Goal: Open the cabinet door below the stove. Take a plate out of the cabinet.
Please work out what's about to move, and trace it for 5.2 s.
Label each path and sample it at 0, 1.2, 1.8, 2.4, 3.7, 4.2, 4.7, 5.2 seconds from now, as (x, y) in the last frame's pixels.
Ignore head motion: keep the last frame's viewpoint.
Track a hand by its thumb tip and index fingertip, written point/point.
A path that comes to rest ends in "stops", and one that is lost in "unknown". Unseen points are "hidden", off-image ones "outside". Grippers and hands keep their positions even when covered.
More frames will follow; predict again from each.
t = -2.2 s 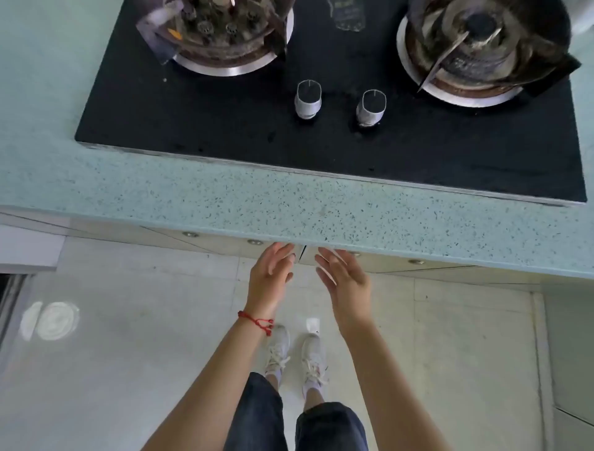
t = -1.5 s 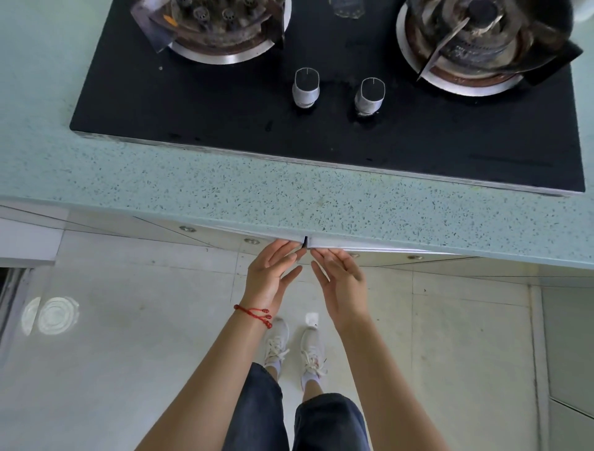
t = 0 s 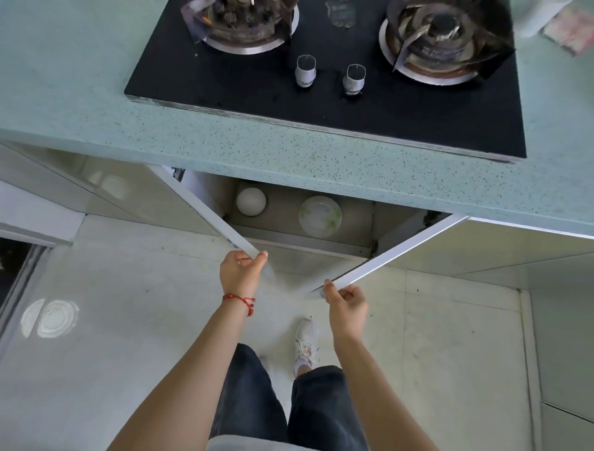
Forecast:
left-hinged cabinet door: (212, 219) (178, 269) (163, 273) (164, 243) stops
right-hinged cabinet door: (394, 253) (390, 309) (405, 324) (430, 282) stops
left hand: (265, 251)/(256, 261) (188, 309)/(190, 313) (136, 327)/(141, 333) (211, 348)/(206, 321) (294, 257)/(289, 238) (298, 231)/(296, 216) (305, 222)/(303, 209) (303, 221)/(300, 210)
right hand: (327, 283)/(338, 298) (386, 356)/(392, 378) (429, 392)/(423, 389) (312, 369)/(329, 344) (345, 262)/(356, 247) (339, 240)/(349, 229) (337, 234)/(346, 225) (336, 229)/(343, 223)

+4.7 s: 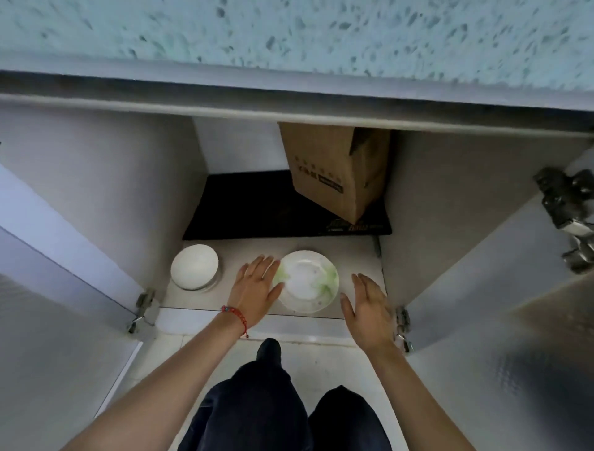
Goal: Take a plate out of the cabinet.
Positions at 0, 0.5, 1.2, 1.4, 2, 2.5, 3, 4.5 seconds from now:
white plate with green flowers: (306, 281) (306, 281) (305, 283) (305, 283) (304, 295) (304, 300) (304, 301) (318, 272)
left hand: (280, 282)/(275, 258) (279, 285)/(274, 267) (275, 282)/(267, 273) (274, 283)/(267, 274) (275, 297)/(272, 284) (273, 302)/(271, 299) (273, 302)/(275, 299) (272, 271)/(271, 265)
right hand: (343, 296)/(355, 278) (336, 293)/(345, 281) (332, 287)/(339, 285) (330, 287)/(337, 283) (330, 299)/(337, 292) (333, 301)/(338, 300) (332, 299)/(336, 299) (358, 271)/(360, 271)

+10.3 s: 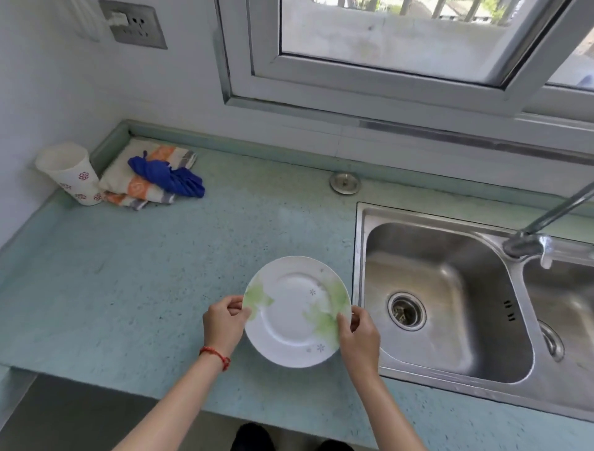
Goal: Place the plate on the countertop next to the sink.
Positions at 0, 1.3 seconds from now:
white plate with green flowers: (297, 312) (290, 272)
left hand: (247, 309)/(247, 301) (248, 270)/(247, 264)
right hand: (340, 314)/(342, 313) (328, 273)/(334, 273)

